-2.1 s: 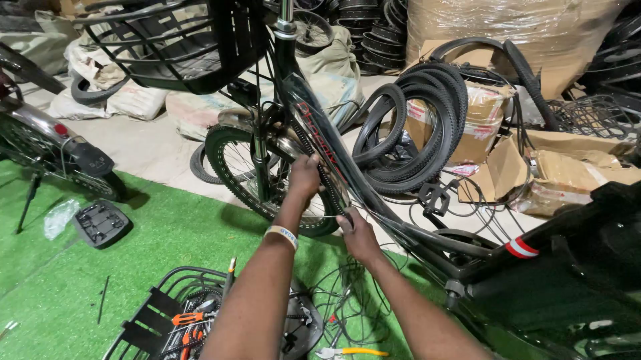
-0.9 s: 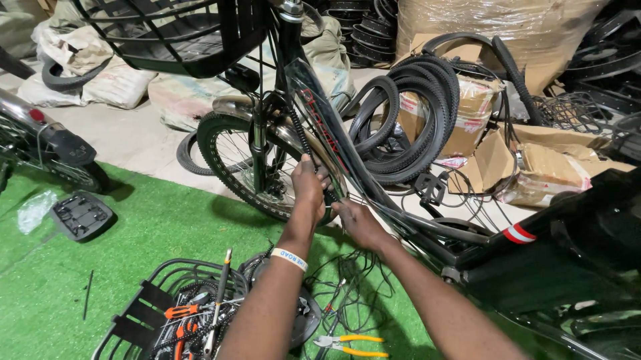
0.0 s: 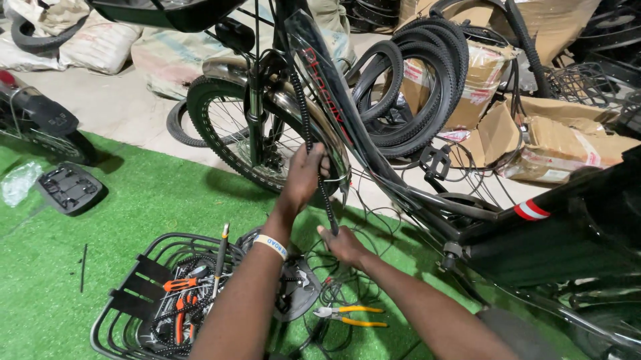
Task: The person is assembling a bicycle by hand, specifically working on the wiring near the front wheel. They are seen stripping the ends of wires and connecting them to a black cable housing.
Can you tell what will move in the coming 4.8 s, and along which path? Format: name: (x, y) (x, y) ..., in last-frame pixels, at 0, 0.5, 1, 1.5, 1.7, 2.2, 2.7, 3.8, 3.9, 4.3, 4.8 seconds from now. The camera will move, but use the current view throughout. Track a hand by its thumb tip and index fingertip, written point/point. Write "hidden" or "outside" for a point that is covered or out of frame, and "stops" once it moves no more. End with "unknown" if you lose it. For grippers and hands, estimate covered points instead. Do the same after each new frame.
black spiral-wrapped cable bundle: (309, 143) (300, 143) (285, 147) (285, 147) (285, 147) (285, 147) (285, 147) (292, 125) (294, 131) (300, 139) (292, 150)
short black spiral wrap strip: hidden hidden hidden hidden hidden (206, 321) (252, 209) (299, 200) (297, 204) (315, 216) (308, 246)
left hand: (321, 144)/(328, 154) (311, 218)/(313, 213) (204, 262)/(208, 256) (198, 319)/(191, 313) (170, 302)/(170, 301) (201, 327)/(200, 328) (221, 209)/(224, 219) (295, 183)/(291, 184) (277, 191)/(279, 192) (305, 221)/(312, 220) (296, 233)/(291, 230)
right hand: (318, 228)/(327, 251) (309, 225)/(314, 220) (253, 241)/(264, 237) (228, 285)/(229, 282) (231, 278)/(230, 274) (233, 279)/(234, 274) (231, 228)/(244, 211) (307, 189)/(300, 180) (313, 190)/(308, 189) (327, 196)/(322, 190) (306, 222)/(304, 218)

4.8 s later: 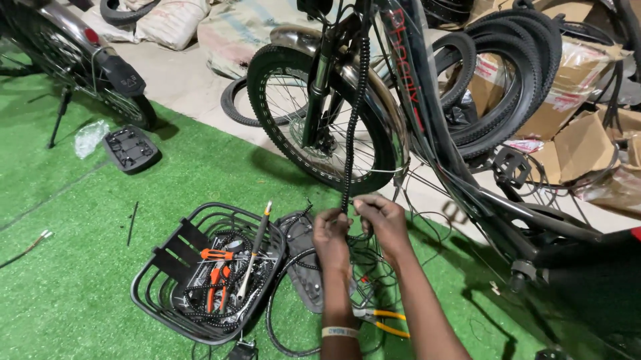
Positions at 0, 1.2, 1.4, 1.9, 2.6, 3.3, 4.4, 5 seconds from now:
black spiral-wrapped cable bundle: (353, 122) (364, 119) (363, 119) (365, 133) (368, 135) (362, 132) (358, 126) (357, 127)
short black spiral wrap strip: (355, 230) (364, 224) (363, 225) (370, 234) (373, 232) (367, 234) (351, 237) (358, 236)
left hand: (342, 215)/(336, 211) (357, 220)/(357, 213) (355, 220)/(358, 215) (356, 226)/(359, 222) (359, 224)/(363, 217) (354, 222)/(352, 219) (352, 220)/(350, 217) (355, 218)/(351, 226)
right hand: (357, 203)/(355, 199) (366, 213)/(366, 215) (364, 211)/(364, 216) (368, 226)/(373, 219) (376, 226)/(376, 222) (366, 231)/(367, 225) (356, 218)/(355, 217) (361, 224)/(362, 221)

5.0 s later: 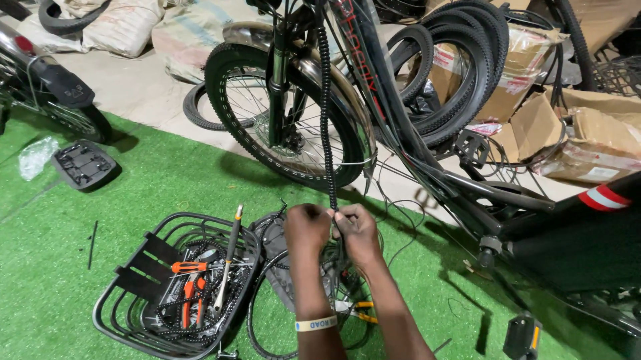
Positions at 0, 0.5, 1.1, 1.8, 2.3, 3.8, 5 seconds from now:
short black spiral wrap strip: (335, 228) (332, 233) (340, 229) (342, 227) (343, 230) (370, 218) (353, 231)
left hand: (331, 210)/(327, 218) (333, 217)/(337, 219) (338, 215)/(328, 211) (333, 216)/(334, 213) (340, 217)/(338, 211) (347, 219)/(342, 214) (340, 223)/(347, 218)
right hand: (338, 216)/(339, 213) (336, 221)/(336, 211) (342, 221)/(341, 209) (350, 221)/(346, 218) (346, 220)/(347, 216) (356, 218)/(357, 210) (354, 221)/(351, 213)

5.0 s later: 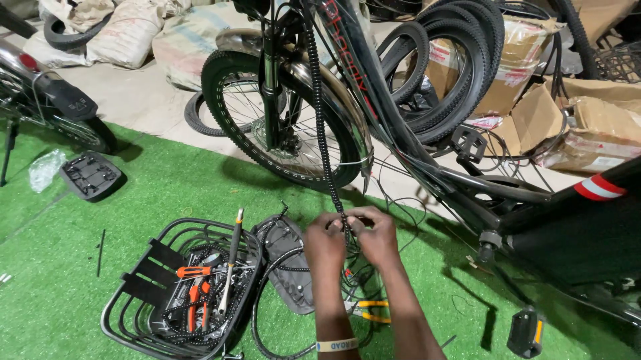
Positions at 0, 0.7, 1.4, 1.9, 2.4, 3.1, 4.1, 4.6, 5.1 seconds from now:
left hand: (336, 223)/(342, 217) (343, 226)/(336, 207) (339, 222)/(335, 218) (338, 224)/(337, 220) (342, 225)/(342, 225) (347, 224)/(343, 216) (336, 222)/(331, 220) (336, 228)/(348, 230) (336, 238)/(351, 235)
right hand: (349, 220)/(345, 212) (347, 222)/(347, 215) (346, 220)/(347, 212) (344, 220)/(346, 217) (351, 221)/(358, 215) (354, 216)/(355, 208) (342, 224)/(341, 216) (348, 223)/(352, 220) (350, 215)/(348, 216)

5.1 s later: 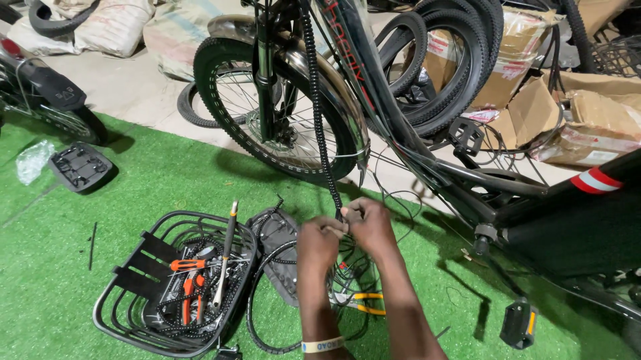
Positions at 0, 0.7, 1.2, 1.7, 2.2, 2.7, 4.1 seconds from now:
short black spiral wrap strip: (340, 224) (348, 221) (341, 224) (351, 222) (352, 220) (349, 220) (348, 224)
left hand: (332, 231)/(348, 228) (338, 217)/(340, 216) (337, 216)/(334, 213) (340, 224)/(351, 216) (343, 217)/(341, 212) (338, 218)/(336, 216) (339, 216)/(336, 200)

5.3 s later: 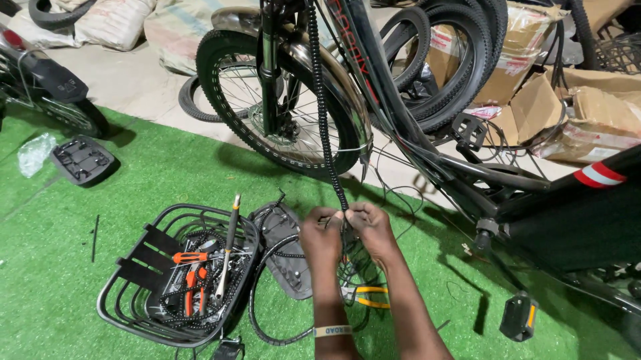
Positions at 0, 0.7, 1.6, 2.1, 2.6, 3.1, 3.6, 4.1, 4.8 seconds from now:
short black spiral wrap strip: (346, 220) (343, 237) (353, 224) (346, 223) (345, 221) (352, 222) (357, 216) (359, 215) (346, 220)
left hand: (340, 214)/(336, 214) (347, 222)/(351, 227) (341, 217)/(345, 213) (339, 219)/(333, 207) (333, 216)/(342, 220) (341, 222)/(347, 213) (343, 218)/(346, 210) (347, 217)/(351, 210) (336, 216)/(340, 218)
right hand: (348, 212)/(349, 206) (351, 208)/(350, 209) (359, 215)/(357, 209) (343, 217)/(343, 212) (348, 214)/(345, 206) (356, 206)/(351, 206) (354, 214)/(351, 206) (361, 214)/(357, 205) (350, 214)/(348, 209)

